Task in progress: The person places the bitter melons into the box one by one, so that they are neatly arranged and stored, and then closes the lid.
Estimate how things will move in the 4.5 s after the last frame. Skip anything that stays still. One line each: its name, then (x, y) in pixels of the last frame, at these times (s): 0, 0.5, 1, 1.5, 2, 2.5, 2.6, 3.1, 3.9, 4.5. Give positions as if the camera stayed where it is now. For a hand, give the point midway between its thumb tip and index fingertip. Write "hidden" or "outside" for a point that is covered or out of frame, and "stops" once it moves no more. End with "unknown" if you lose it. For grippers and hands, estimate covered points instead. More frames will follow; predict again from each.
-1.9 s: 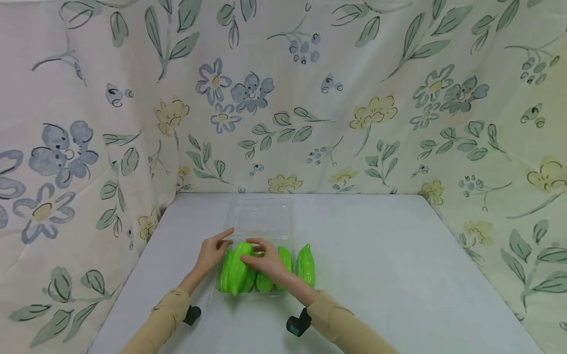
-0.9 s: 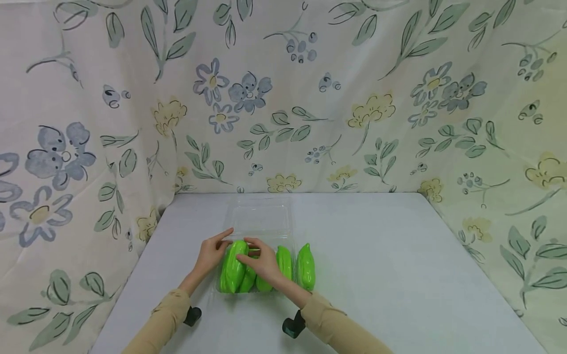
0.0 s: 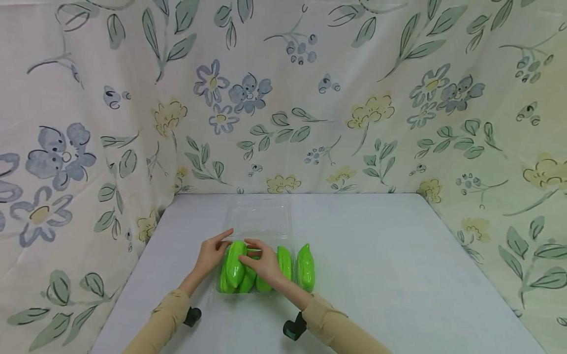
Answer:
right hand: (240, 250) (242, 251) (246, 255) (251, 267) (268, 266) (288, 251) (292, 249) (311, 239) (303, 254) (300, 261)

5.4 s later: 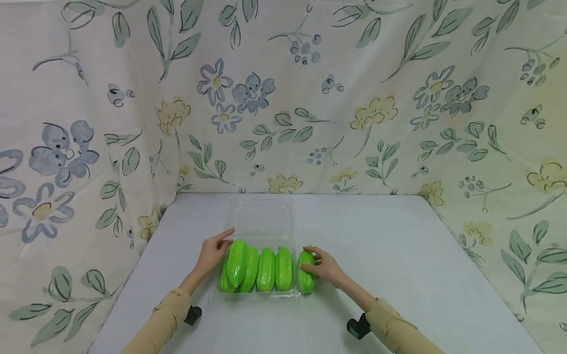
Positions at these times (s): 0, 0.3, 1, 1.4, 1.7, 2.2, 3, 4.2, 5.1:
green bitter melon: (306, 271) (306, 271) (308, 272) (314, 266) (317, 260) (319, 246) (315, 237) (296, 252) (282, 266)
right hand: (302, 259) (302, 260) (309, 259) (319, 252) (321, 246) (324, 233) (321, 225) (299, 238) (286, 247)

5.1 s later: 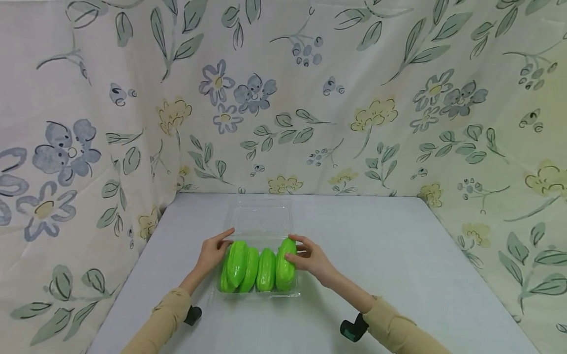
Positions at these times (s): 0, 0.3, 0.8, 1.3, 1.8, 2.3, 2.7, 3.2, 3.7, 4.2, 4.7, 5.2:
right hand: (286, 248) (283, 249) (278, 251) (274, 254) (272, 255) (270, 256) (272, 252) (273, 255) (273, 256) (273, 255) (275, 255) (285, 245)

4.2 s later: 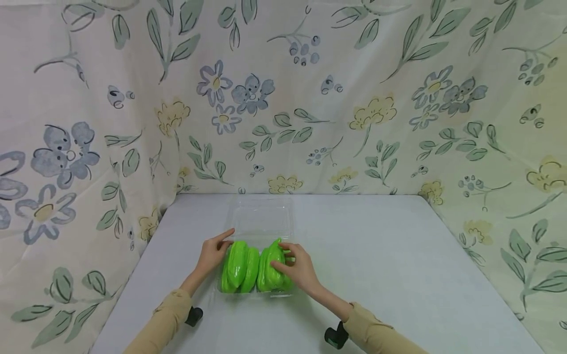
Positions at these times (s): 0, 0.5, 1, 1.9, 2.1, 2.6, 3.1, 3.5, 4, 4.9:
green bitter melon: (237, 264) (237, 264) (237, 264) (237, 264) (237, 264) (249, 262) (252, 262) (253, 262) (262, 246) (276, 232)
green bitter melon: (275, 265) (274, 264) (275, 265) (275, 265) (275, 265) (285, 262) (290, 264) (291, 264) (298, 249) (308, 235)
clear plastic box with hinged lid: (259, 264) (259, 264) (259, 264) (258, 264) (259, 265) (269, 259) (273, 263) (274, 264) (282, 250) (293, 235)
left hand: (230, 237) (231, 237) (223, 231) (223, 228) (224, 229) (234, 227) (233, 241) (227, 272) (243, 277) (259, 257)
right hand: (273, 255) (275, 255) (284, 245) (294, 231) (296, 230) (312, 222) (311, 242) (308, 253) (320, 240) (327, 262)

